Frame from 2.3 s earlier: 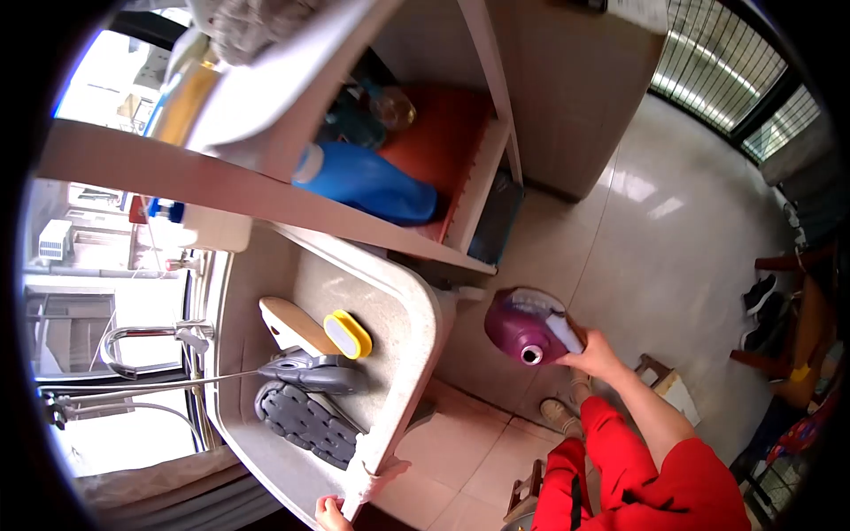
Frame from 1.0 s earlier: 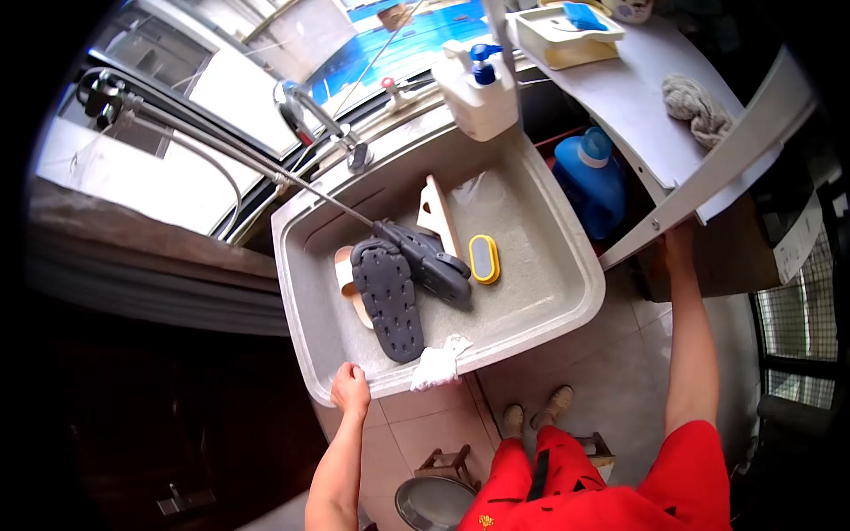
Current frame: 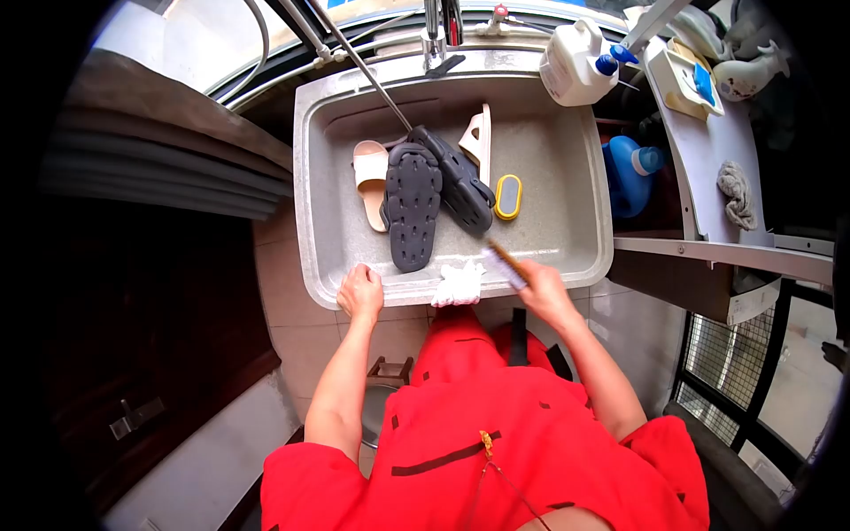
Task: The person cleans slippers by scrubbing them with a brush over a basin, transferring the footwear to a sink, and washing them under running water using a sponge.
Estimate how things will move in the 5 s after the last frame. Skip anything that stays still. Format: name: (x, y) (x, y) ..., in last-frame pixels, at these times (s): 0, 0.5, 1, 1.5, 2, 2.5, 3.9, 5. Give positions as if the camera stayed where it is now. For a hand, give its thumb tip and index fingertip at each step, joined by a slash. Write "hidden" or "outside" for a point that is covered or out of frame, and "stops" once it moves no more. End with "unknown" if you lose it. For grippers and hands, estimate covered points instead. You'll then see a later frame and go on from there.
wooden brush with white bristles: (509, 267) (465, 269) (539, 234) (529, 199) (492, 174) (531, 174) (482, 87) (482, 87)
small white cloth: (458, 283) (458, 289) (258, 208) (319, 214) stops
yellow oval scrub brush: (507, 196) (507, 196) (507, 196) (507, 196) (507, 196) (507, 196) (503, 138) (486, 91)
dark gray rubber sandal: (412, 206) (412, 206) (412, 206) (412, 206) (412, 206) (411, 204) (414, 203) (453, 166)
left hand: (370, 271)/(368, 273) (463, 295)/(457, 280) (276, 226)/(275, 208) (322, 240)/(326, 218) (329, 234)/(329, 214) (398, 229)/(385, 214) (406, 216)/(389, 200) (441, 156)/(433, 141)
right hand: (521, 281)/(522, 275) (472, 295)/(479, 282) (525, 259)/(529, 256) (537, 248)/(540, 235) (534, 230)/(536, 200) (544, 221)/(551, 195) (499, 135)/(510, 116) (482, 102)/(488, 70)

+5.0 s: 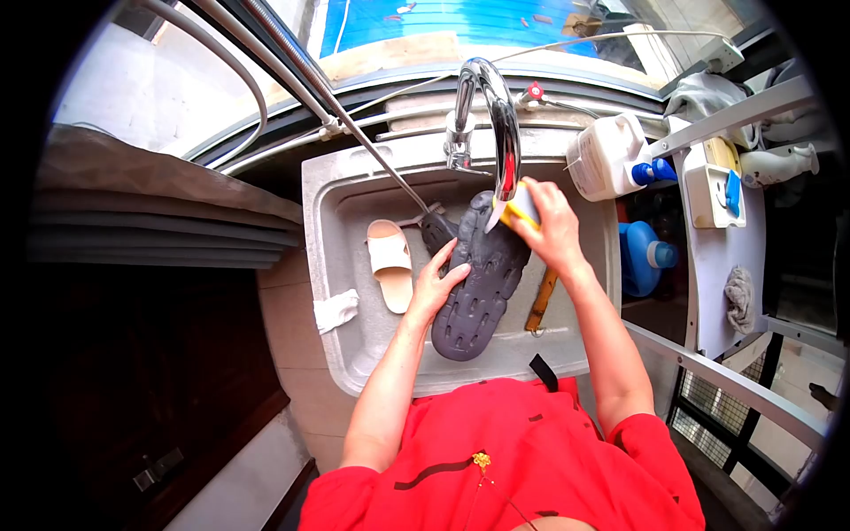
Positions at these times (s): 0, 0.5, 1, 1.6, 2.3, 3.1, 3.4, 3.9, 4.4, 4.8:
yellow oval scrub brush: (519, 207) (487, 231) (534, 202) (467, 235) (484, 217) (484, 248) (459, 311) (467, 318) (463, 295) (536, 237)
dark gray rubber sandal: (479, 279) (471, 293) (469, 281) (468, 290) (469, 286) (468, 269) (471, 249) (468, 251) (483, 247) (486, 241)
left hand: (468, 268)/(456, 242) (468, 272)/(457, 241) (455, 276)/(443, 244) (463, 270)/(453, 239) (460, 272)/(449, 243) (455, 247)/(446, 227) (451, 235)/(441, 215) (448, 231)/(437, 213) (466, 232)/(456, 212) (483, 274)/(464, 228)
right hand: (515, 222)/(523, 184) (492, 248)/(492, 210) (528, 210)/(547, 180) (470, 249)/(479, 208) (481, 231)/(497, 199) (485, 262)/(495, 228) (470, 326)/(460, 291) (473, 335)/(470, 301) (470, 310)/(465, 274) (538, 221)/(534, 223)

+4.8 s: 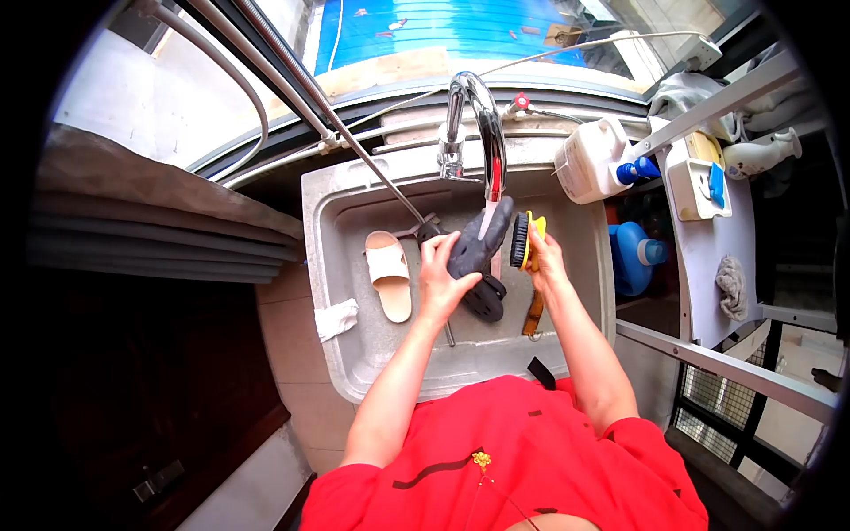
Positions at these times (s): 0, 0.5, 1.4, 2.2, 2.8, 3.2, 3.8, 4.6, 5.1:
yellow oval scrub brush: (527, 240) (515, 244) (518, 250) (541, 224) (508, 219) (505, 218) (507, 227) (524, 223) (485, 261)
dark gray rubber sandal: (479, 244) (461, 262) (445, 263) (451, 263) (451, 272) (451, 275) (453, 267) (453, 273) (449, 261)
left hand: (478, 276)/(458, 233) (468, 282)/(472, 257) (438, 270)/(422, 274) (468, 245)/(478, 231) (494, 252)/(498, 240) (488, 260)/(490, 247) (462, 251)/(470, 243) (451, 254)/(463, 243) (432, 244)/(444, 229)
right hand: (529, 224)/(526, 228) (510, 223)/(506, 230) (506, 239)/(523, 231) (527, 226)/(552, 207) (497, 230)/(520, 205) (497, 228)/(513, 200) (503, 242)/(513, 207) (515, 224)/(529, 198) (474, 279)/(496, 246)

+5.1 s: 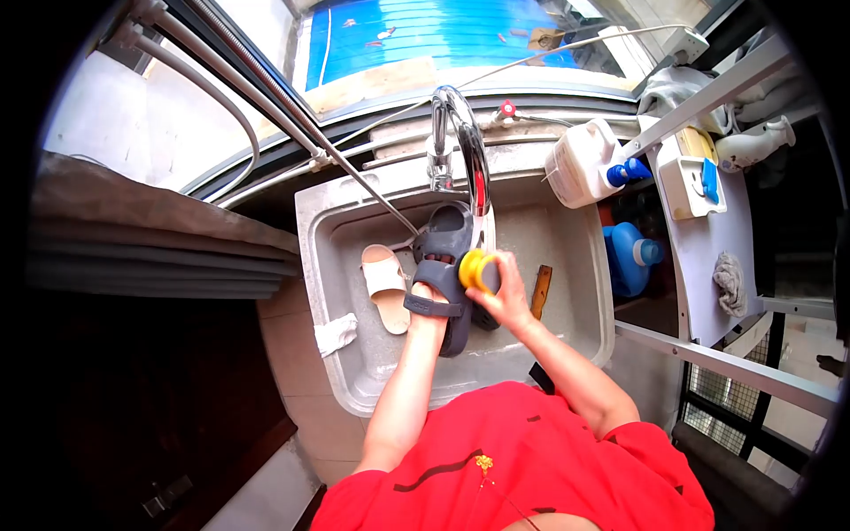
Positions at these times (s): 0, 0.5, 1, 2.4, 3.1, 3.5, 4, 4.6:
yellow oval scrub brush: (478, 272) (484, 249) (472, 253) (473, 247) (528, 270) (530, 242) (508, 263) (519, 251)
dark gray rubber sandal: (444, 272) (453, 273) (447, 278) (489, 285) (478, 256) (475, 241) (467, 260) (479, 265)
left hand: (426, 256)/(437, 241) (449, 244)/(464, 230) (464, 253)/(474, 243) (520, 298)/(529, 283) (502, 250)/(508, 236) (493, 255)/(498, 237) (472, 260)/(485, 241) (457, 283)/(453, 288)
right hand: (468, 290)/(489, 256) (478, 263)/(495, 227) (468, 268)/(481, 236) (479, 264)/(472, 226) (541, 263)/(522, 252) (546, 231)/(527, 224) (522, 247)/(502, 245) (535, 236)/(514, 234)

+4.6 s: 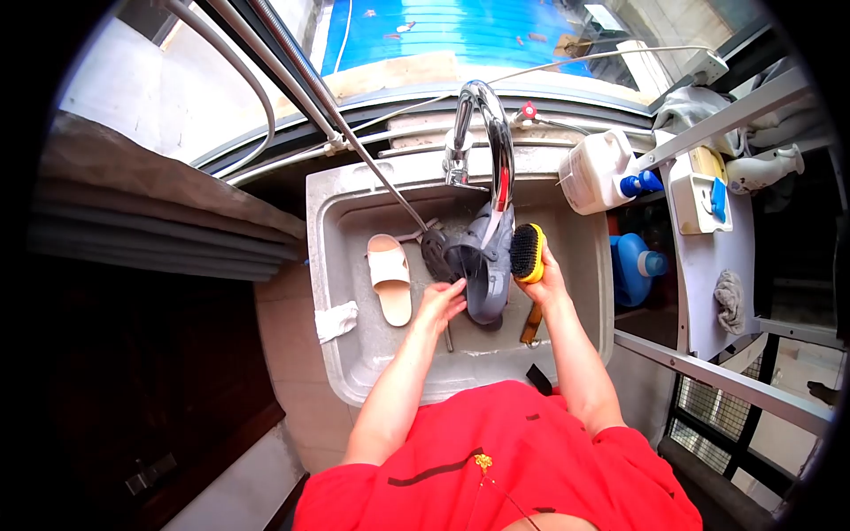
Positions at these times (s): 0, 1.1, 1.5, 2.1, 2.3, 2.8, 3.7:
yellow oval scrub brush: (527, 252) (481, 250) (483, 254) (486, 261) (487, 263) (515, 260) (514, 301)
dark gray rubber sandal: (486, 263) (484, 258) (488, 257) (494, 256) (492, 257) (505, 260) (479, 272)
left hand: (463, 279)/(458, 284) (488, 304)/(475, 272) (502, 306)/(480, 272) (509, 298)/(492, 265) (473, 282)/(483, 273) (493, 280)/(496, 270) (446, 285)/(465, 275)
right hand: (543, 239)/(523, 235) (487, 253)/(492, 247) (491, 246)/(500, 243) (494, 235)/(501, 231) (491, 272)/(499, 251) (522, 270)/(517, 244) (510, 300)/(509, 283)

